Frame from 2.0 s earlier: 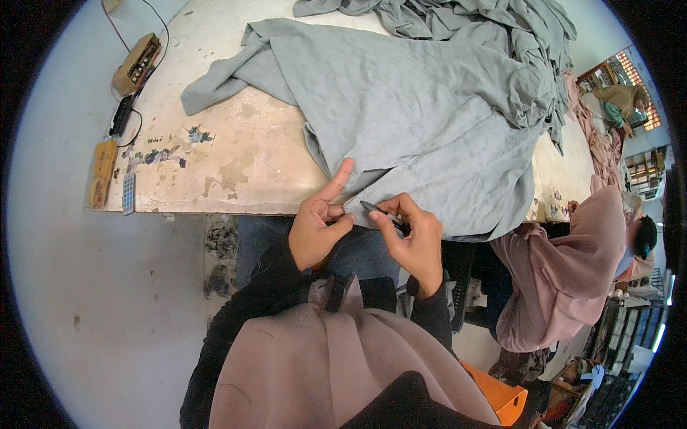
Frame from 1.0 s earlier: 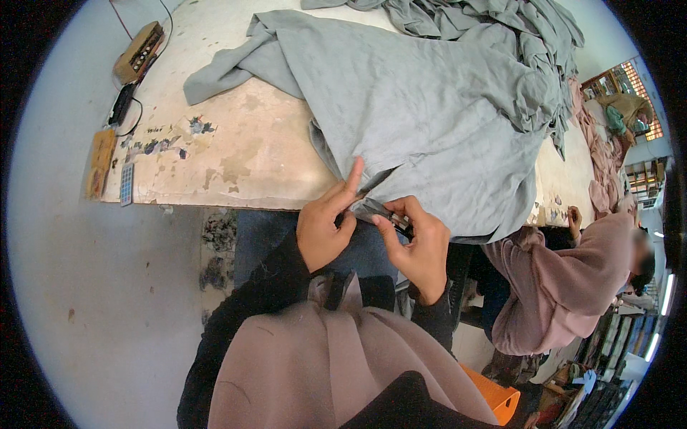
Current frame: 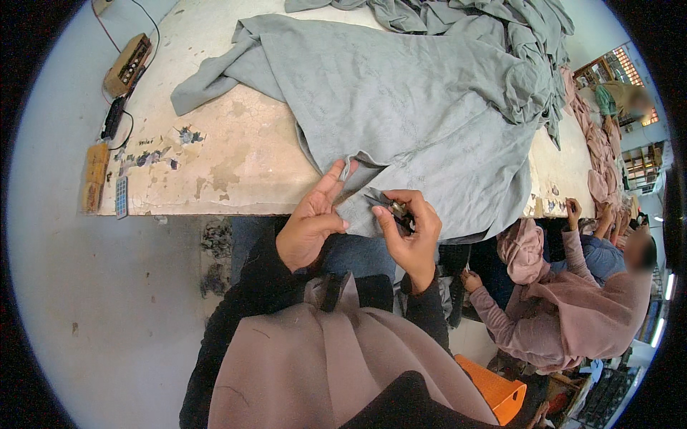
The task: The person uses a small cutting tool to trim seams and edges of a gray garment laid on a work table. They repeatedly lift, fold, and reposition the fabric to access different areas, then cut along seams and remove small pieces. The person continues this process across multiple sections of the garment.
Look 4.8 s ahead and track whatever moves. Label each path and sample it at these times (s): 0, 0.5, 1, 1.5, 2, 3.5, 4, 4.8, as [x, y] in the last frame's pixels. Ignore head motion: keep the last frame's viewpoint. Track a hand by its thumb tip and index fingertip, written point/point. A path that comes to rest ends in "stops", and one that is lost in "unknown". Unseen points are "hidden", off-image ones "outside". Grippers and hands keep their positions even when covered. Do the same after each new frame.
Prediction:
gray garment: [395, 114] [397, 116] [398, 114] [404, 117] [400, 111] [405, 93] [386, 106] [390, 102]
black thread snips: [395, 209] [397, 206] [399, 204] [395, 205] [398, 197] [377, 148] [398, 3] [366, 153]
left hand: [345, 227]/[343, 162] [345, 229]/[346, 162] [346, 232]/[354, 161] [333, 223]/[327, 148] [321, 223]/[316, 149] [348, 194]/[316, 126] [334, 171]/[310, 137] [333, 185]/[309, 128]
right hand: [377, 207]/[387, 197] [383, 203]/[392, 200] [389, 199]/[397, 194] [370, 204]/[383, 173] [385, 197]/[386, 184] [348, 143]/[349, 127] outside [352, 151]/[362, 147]

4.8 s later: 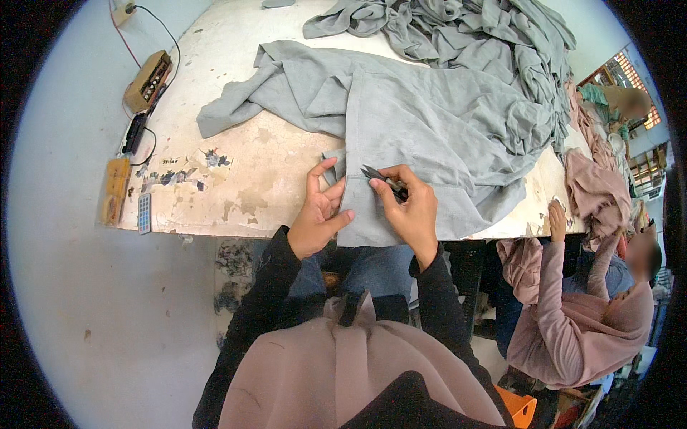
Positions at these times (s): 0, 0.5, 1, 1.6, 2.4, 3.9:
black thread snips: [386, 182] [385, 181] [387, 181] [388, 185] [391, 198] [421, 222]
left hand: [356, 212]/[332, 157] [352, 215]/[330, 157] [352, 213]/[328, 156] [353, 214]/[326, 155] [352, 215]/[325, 155] [351, 175]/[378, 185]
right hand: [374, 180]/[383, 177] [372, 179]/[381, 176] [375, 179]/[382, 177] [374, 183]/[382, 179] [377, 198]/[385, 192] [397, 210]/[412, 195]

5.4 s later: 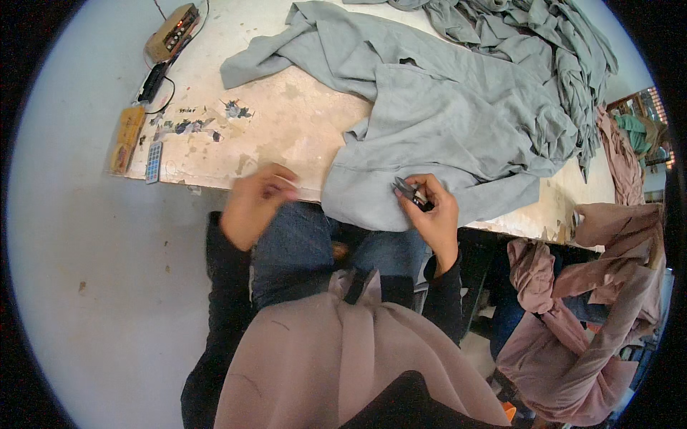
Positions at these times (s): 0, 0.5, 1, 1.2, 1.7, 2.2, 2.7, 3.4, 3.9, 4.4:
gray garment: [429, 118] [429, 118] [429, 118] [429, 118] [447, 134] [403, 148] [378, 127] [382, 146] [376, 141] [384, 139]
black thread snips: [411, 193] [412, 194] [411, 194] [407, 205] [514, 220] [476, 262] [427, 190] [510, 198] [520, 198] [475, 197]
left hand: [290, 189]/[293, 171] [304, 190]/[298, 190] [300, 213]/[302, 209] [319, 231]/[321, 221] [399, 189]/[397, 178] [306, 195]/[312, 153] [342, 91]/[336, 85] [342, 126]/[349, 102] [305, 125]/[316, 92] [352, 100]/[352, 83]
right hand: [401, 196]/[409, 182] [403, 198]/[410, 183] [402, 197]/[409, 183] [396, 210]/[406, 195] [506, 212]/[510, 196] [473, 261]/[479, 251] [421, 190]/[425, 180] [496, 176]/[495, 181] [532, 182]/[523, 170] [459, 204]/[484, 173]

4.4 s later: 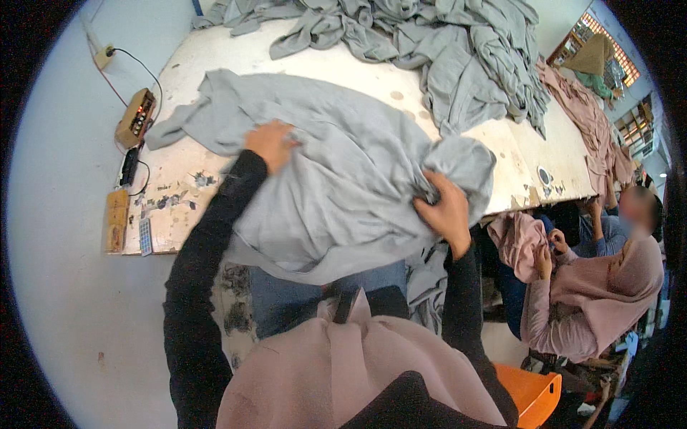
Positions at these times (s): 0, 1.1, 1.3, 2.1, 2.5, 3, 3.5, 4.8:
black thread snips: [429, 194] [371, 83] [375, 65] [338, 166] [327, 171] [392, 143] [430, 138] [393, 169]
gray garment: hidden [347, 31] [334, 31] [286, 110] [272, 128] [305, 145] [291, 139] [278, 119]
left hand: [298, 146]/[294, 131] [280, 129]/[269, 110] [282, 131]/[270, 112] [280, 153]/[280, 116] [206, 167]/[192, 132] [256, 132]/[252, 126] [228, 118]/[218, 92] [248, 207]/[240, 186]
right hand: [417, 206]/[431, 170] [370, 87]/[372, 68] [371, 71]/[372, 59] [333, 180]/[318, 164] [335, 174]/[320, 164] [377, 148]/[384, 126] [416, 139]/[429, 126] [377, 169]/[379, 162]

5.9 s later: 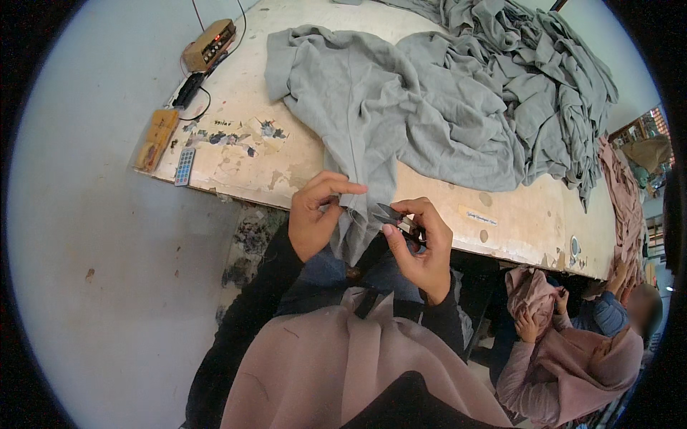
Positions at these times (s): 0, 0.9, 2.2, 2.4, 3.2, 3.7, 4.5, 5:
black thread snips: [400, 223] [402, 217] [462, 192] [420, 212] [413, 248] [436, 187] [440, 264] [425, 249]
gray garment: [386, 113] [388, 109] [394, 105] [397, 112] [373, 98] [377, 95] [374, 120] [374, 123]
left hand: [334, 206]/[361, 189] [378, 211]/[371, 204] [196, 41]/[206, 40] [282, 37]/[251, 22] [344, 132]/[335, 101] [401, 179]/[411, 143] [371, 231]/[373, 224] [381, 235]/[377, 234]
right hand: [381, 229]/[395, 209] [397, 218]/[400, 218] [446, 187]/[459, 177] [414, 207]/[415, 189] [410, 258]/[406, 242] [424, 185]/[436, 169] [427, 260]/[438, 248] [416, 250]/[425, 239]

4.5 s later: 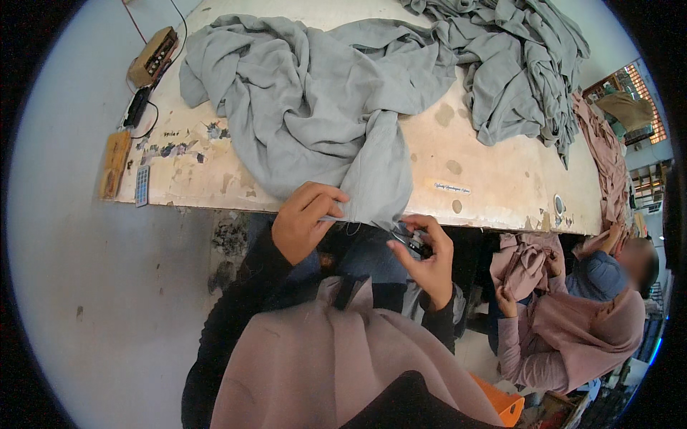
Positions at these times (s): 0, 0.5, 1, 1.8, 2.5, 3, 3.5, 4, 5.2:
black thread snips: [412, 242] [390, 231] [389, 236] [421, 207] [446, 205] [433, 212] [426, 212] [431, 206] [548, 160]
gray garment: [317, 102] [315, 105] [317, 104] [326, 103] [330, 104] [329, 102] [328, 103] [322, 102] [332, 101]
left hand: [332, 219]/[331, 212] [342, 222]/[336, 223] [348, 221]/[342, 221] [382, 214]/[391, 196] [403, 213]/[393, 213] [398, 209]/[388, 208] [400, 211]/[391, 211] [392, 210]/[394, 197] [159, 85]/[159, 71]
right hand: [397, 240]/[408, 226] [381, 233]/[389, 220] [379, 240]/[383, 225] [408, 202]/[415, 193] [420, 200]/[428, 185] [419, 207]/[429, 204] [409, 207]/[422, 199] [408, 214]/[413, 197] [543, 163]/[550, 146]

